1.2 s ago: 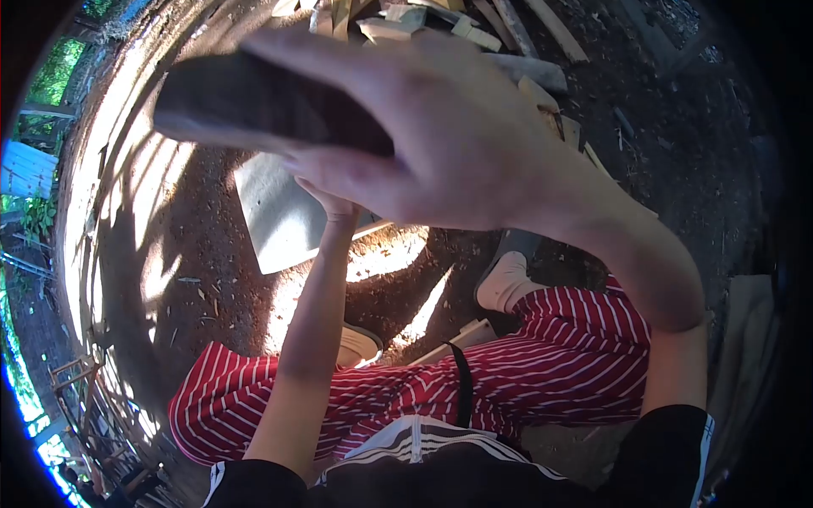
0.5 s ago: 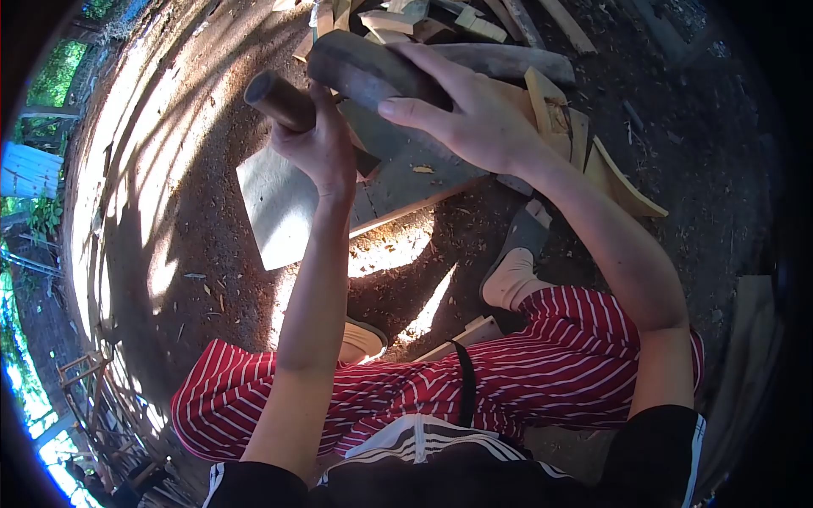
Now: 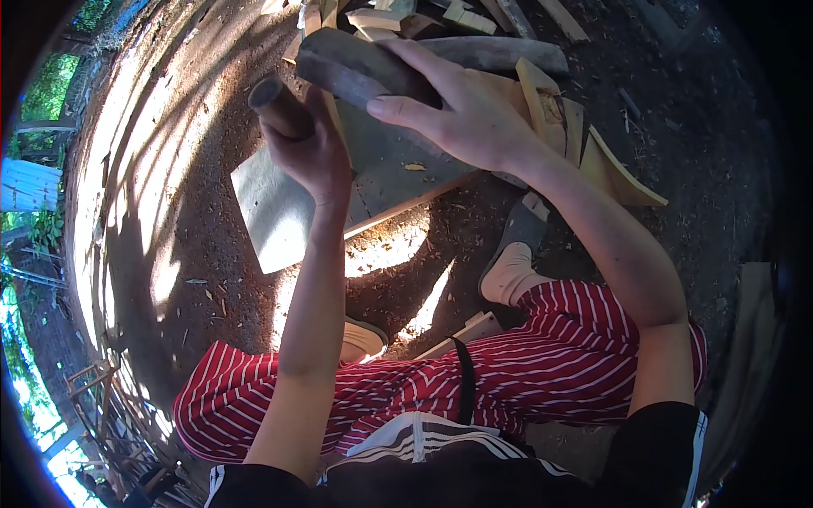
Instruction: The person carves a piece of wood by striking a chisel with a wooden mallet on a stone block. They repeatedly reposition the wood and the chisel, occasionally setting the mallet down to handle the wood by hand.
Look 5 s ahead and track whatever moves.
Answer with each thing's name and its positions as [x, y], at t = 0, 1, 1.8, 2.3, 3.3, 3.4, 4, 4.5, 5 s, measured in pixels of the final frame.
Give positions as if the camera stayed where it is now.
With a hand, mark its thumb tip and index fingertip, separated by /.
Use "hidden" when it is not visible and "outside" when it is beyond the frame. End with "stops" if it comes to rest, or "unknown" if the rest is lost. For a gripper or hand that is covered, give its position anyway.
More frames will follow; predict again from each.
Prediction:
dark wooden block mallet: [375, 74] [354, 84] [227, 95] [240, 139] [235, 121] [162, 104] [154, 116] [255, 97] [387, 120]
chisel with round wooden handle: [300, 127] [283, 138] [293, 150] [291, 154] [288, 161] [291, 160] [290, 163] [274, 160] [254, 151]
left hand: [315, 92]/[289, 96] [299, 100]/[286, 116] [325, 123]/[297, 135] [293, 134]/[294, 127] [314, 131]/[283, 135] [318, 133]/[285, 132] [314, 135]/[287, 138] [277, 131]/[279, 147] [271, 126]/[269, 132]
right hand: [378, 112]/[391, 50] [357, 124]/[369, 52] [242, 137]/[224, 76] [262, 161]/[232, 93] [266, 166]/[227, 90] [224, 166]/[179, 64] [201, 179]/[151, 80] [271, 146]/[269, 55] [390, 142]/[400, 95]

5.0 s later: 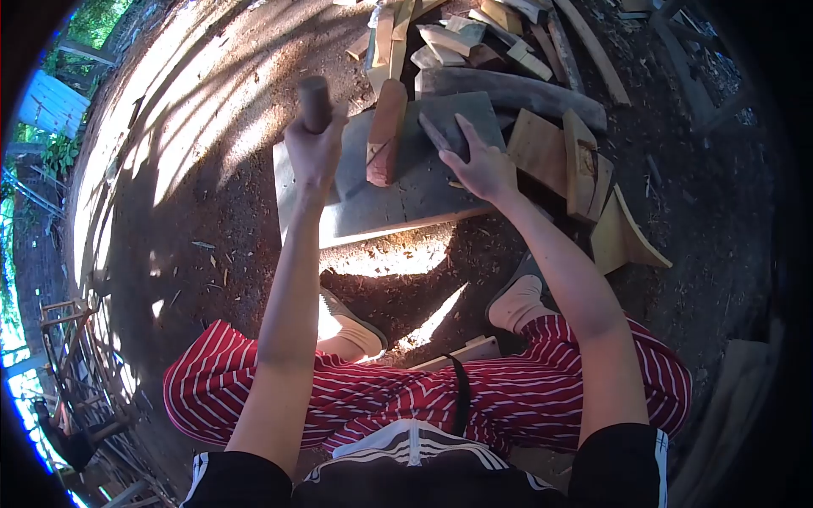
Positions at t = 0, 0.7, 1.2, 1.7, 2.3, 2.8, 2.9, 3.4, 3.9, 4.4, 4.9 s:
dark wooden block mallet: [445, 135] [420, 125] [421, 126] [420, 125] [420, 125] [420, 125] [420, 125] [420, 126] [421, 125] [374, 22] [286, 81]
chisel with round wooden handle: [318, 127] [356, 125] [316, 118] [329, 126] [331, 128] [329, 126] [329, 125] [329, 127] [330, 130] [333, 119] [334, 127]
left hand: [343, 107]/[336, 113] [375, 132]/[360, 119] [331, 73]/[323, 89] [346, 86]/[338, 104] [349, 93]/[340, 111] [346, 87]/[339, 105] [347, 88]/[340, 105] [349, 91]/[341, 107] [347, 98]/[340, 109] [353, 100]/[344, 107] [362, 105]/[354, 112]
right hand: [443, 155]/[461, 116] [424, 150]/[431, 109] [424, 152]/[435, 114] [423, 151]/[435, 114] [423, 151]/[436, 115] [423, 153]/[435, 115] [423, 152]/[435, 115] [423, 153]/[435, 115] [424, 153]/[440, 115] [365, 54]/[390, 20] [305, 114]/[309, 26]

